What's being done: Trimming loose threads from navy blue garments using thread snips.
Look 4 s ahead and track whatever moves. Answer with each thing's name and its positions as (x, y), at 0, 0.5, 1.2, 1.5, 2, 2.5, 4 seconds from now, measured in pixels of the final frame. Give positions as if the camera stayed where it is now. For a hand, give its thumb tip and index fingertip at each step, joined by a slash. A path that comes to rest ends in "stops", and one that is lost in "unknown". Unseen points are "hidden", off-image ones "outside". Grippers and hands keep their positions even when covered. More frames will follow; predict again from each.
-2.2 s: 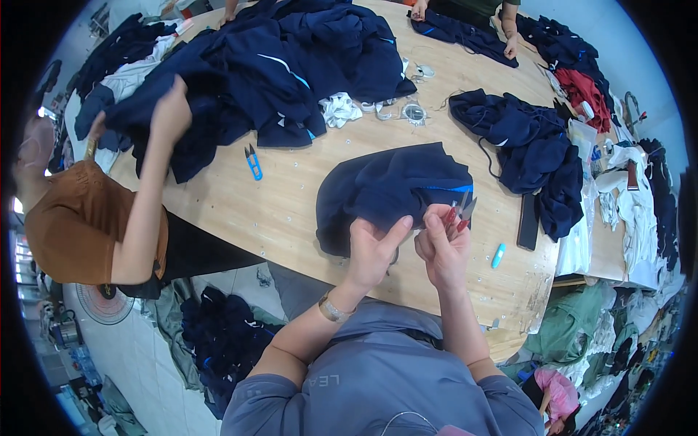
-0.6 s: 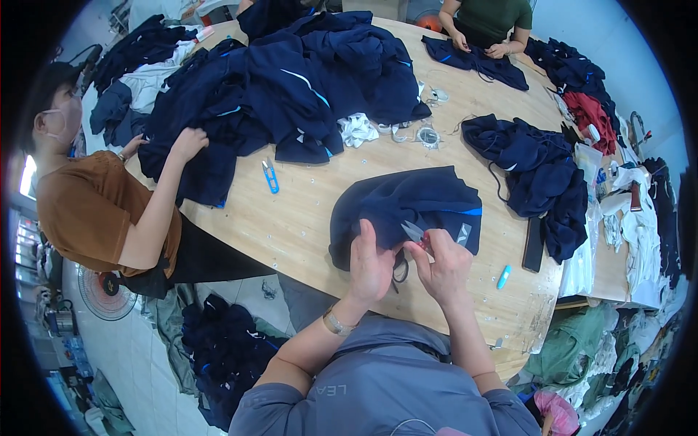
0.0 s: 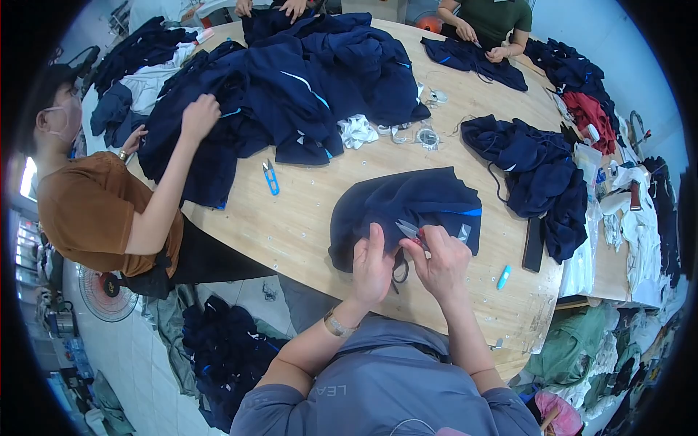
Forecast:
navy shorts with blue accent: (401, 207) (402, 207) (401, 210) (404, 211) (403, 207) (408, 195) (369, 212)
red thread snips: (417, 235) (417, 234) (437, 226) (451, 205) (449, 211) (439, 220) hidden
left hand: (366, 227)/(396, 219) (367, 225)/(398, 223) (345, 201)/(398, 192) (384, 206)/(393, 208) (340, 168)/(357, 169) (363, 189)/(388, 195) (346, 234)/(368, 237)
right hand: (399, 242)/(423, 242) (401, 241)/(423, 240) (417, 222)/(422, 219) (434, 203)/(437, 219) (431, 210)/(430, 222) (413, 212)/(428, 195) (374, 246)/(383, 243)

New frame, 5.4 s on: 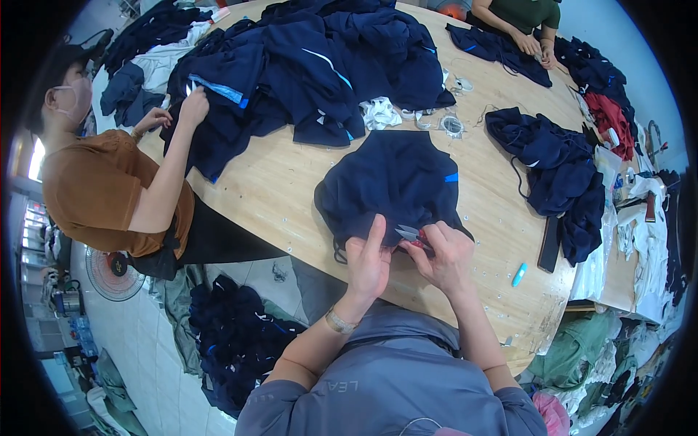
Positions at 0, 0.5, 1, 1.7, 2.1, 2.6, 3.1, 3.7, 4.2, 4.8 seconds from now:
red thread snips: (417, 238) (419, 237) (422, 236) (419, 240) (427, 235) (442, 242) (422, 235) (440, 227) (400, 296) (414, 239)
left hand: (371, 220)/(391, 221) (379, 219)/(389, 223) (380, 219)/(388, 223) (374, 224)/(389, 220) (376, 220)/(395, 231) (377, 214)/(395, 216) (383, 219)/(395, 219) (385, 222)/(400, 222) (386, 227)/(396, 217) (382, 232)/(390, 220)
right hand: (405, 243)/(427, 241) (408, 243)/(429, 241) (412, 242)/(431, 243) (408, 247)/(432, 244) (405, 234)/(422, 233) (421, 250)/(431, 250) (408, 242)/(428, 238) (422, 234)/(434, 236) (388, 297)/(394, 287) (404, 247)/(421, 242)

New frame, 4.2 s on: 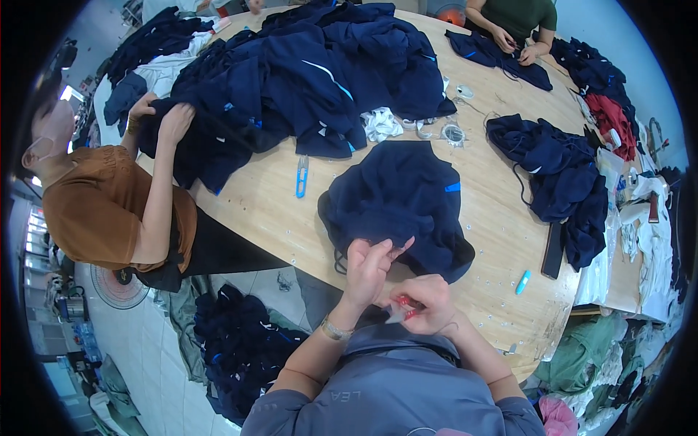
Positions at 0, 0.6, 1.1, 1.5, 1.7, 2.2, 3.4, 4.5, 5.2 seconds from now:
navy shorts with blue accent: (393, 207) (392, 203) (394, 203) (400, 200) (397, 201) (400, 202) (406, 201) (401, 205) (400, 203)
red thread snips: (402, 307) (416, 250) (416, 252) (413, 253) (415, 247) (398, 280) (433, 265) (439, 244) (425, 244)
left hand: (388, 239)/(397, 229) (384, 244)/(392, 232) (386, 245)/(389, 230) (386, 246)/(387, 237) (384, 244)/(382, 242) (373, 240)/(379, 250) (370, 227)/(390, 225) (397, 239)/(399, 229) (394, 243)/(398, 234)
right hand: (390, 309)/(396, 298) (406, 259)/(423, 253) (406, 261)/(424, 256) (403, 263)/(424, 257) (406, 259)/(424, 252) (397, 267)/(398, 247) (406, 258)/(412, 259) (424, 245)/(433, 240) (408, 254)/(429, 252)

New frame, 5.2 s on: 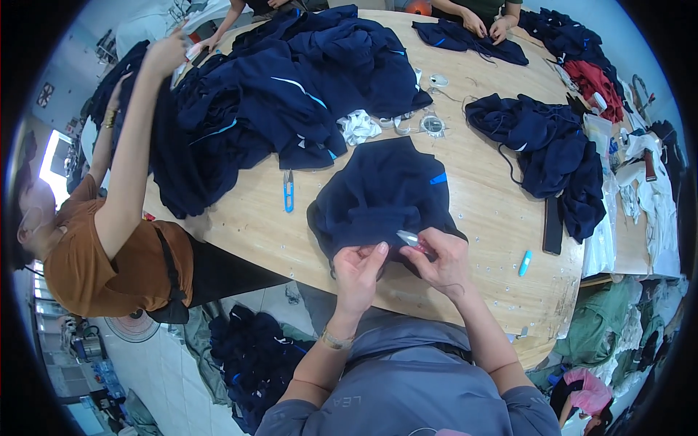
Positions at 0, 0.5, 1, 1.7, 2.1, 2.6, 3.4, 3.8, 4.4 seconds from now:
navy shorts with blue accent: (383, 205) (384, 205) (382, 207) (381, 207) (380, 206) (382, 205) (380, 204) (366, 207) (375, 209)
red thread snips: (414, 242) (431, 237) (408, 247) (417, 242) (422, 228) (405, 244) (407, 241) (412, 237) (444, 216)
left hand: (382, 246)/(385, 236) (367, 235)/(373, 226) (374, 235)/(384, 234) (375, 233)/(380, 227) (364, 231)/(369, 219) (371, 234)/(373, 223) (370, 237)/(375, 226) (371, 236)/(381, 230) (411, 245)/(404, 234)
right hand: (399, 254)/(420, 249) (402, 244)/(423, 232) (400, 242)/(409, 238) (400, 239)/(417, 238) (402, 244)/(421, 238) (390, 254)/(415, 252) (392, 251)/(416, 251) (389, 256)/(411, 228) (432, 222)/(433, 211)

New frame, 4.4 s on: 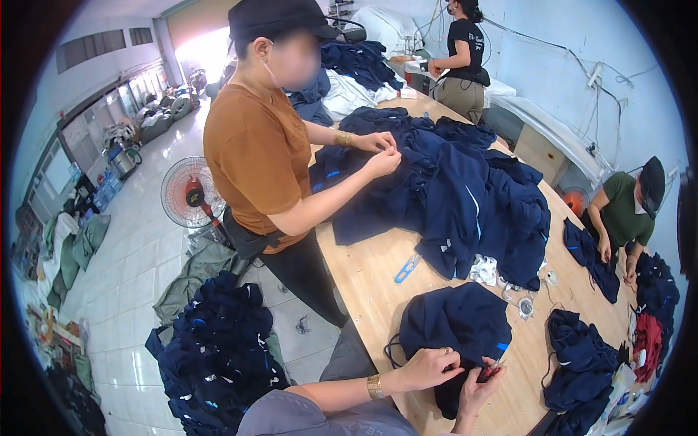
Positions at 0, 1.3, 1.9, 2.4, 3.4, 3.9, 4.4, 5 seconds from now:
navy shorts with blue accent: (456, 332) (471, 337) (472, 336) stops
red thread snips: (491, 371) (501, 368) (452, 397) (452, 376) (493, 377) (519, 394) (478, 366) (472, 364)
left hand: (457, 373)/(458, 363) (450, 332)/(465, 336) (460, 339)/(466, 343) (454, 341)/(454, 346) (457, 332)/(468, 336) (457, 329)/(467, 332) (455, 331)/(469, 337) (461, 343)/(470, 346)
right hand: (480, 369)/(487, 363) (488, 359)/(491, 368) (437, 386)/(453, 389) (447, 371)/(457, 374) (481, 370)/(489, 377) (512, 384)/(512, 388) (468, 367)/(476, 373) (461, 368)/(479, 374)

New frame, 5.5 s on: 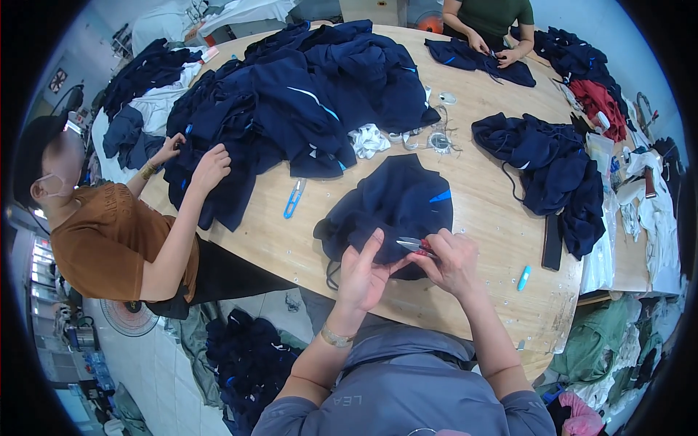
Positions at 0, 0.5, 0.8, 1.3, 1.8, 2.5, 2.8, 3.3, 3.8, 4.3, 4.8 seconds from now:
red thread snips: (418, 246) (412, 246) (421, 246) (415, 247) (440, 246) (422, 255) (417, 245) (421, 285) (416, 246) (410, 246) (407, 246)
left hand: (377, 233)/(388, 228) (379, 236)/(391, 233) (373, 230)/(386, 225) (377, 236)/(389, 233) (372, 231)/(389, 226) (379, 245)/(386, 236) (387, 245)/(392, 230) (368, 238)/(375, 225) (362, 230)/(381, 221) (365, 233)/(382, 221) (373, 237)/(378, 226)
right hand: (408, 258)/(432, 252) (404, 259)/(428, 252) (410, 258)/(430, 252) (403, 262)/(427, 253) (404, 257)/(426, 246) (405, 253)/(405, 238) (397, 245)/(397, 236) (396, 299)/(398, 288) (404, 256)/(421, 250) stops

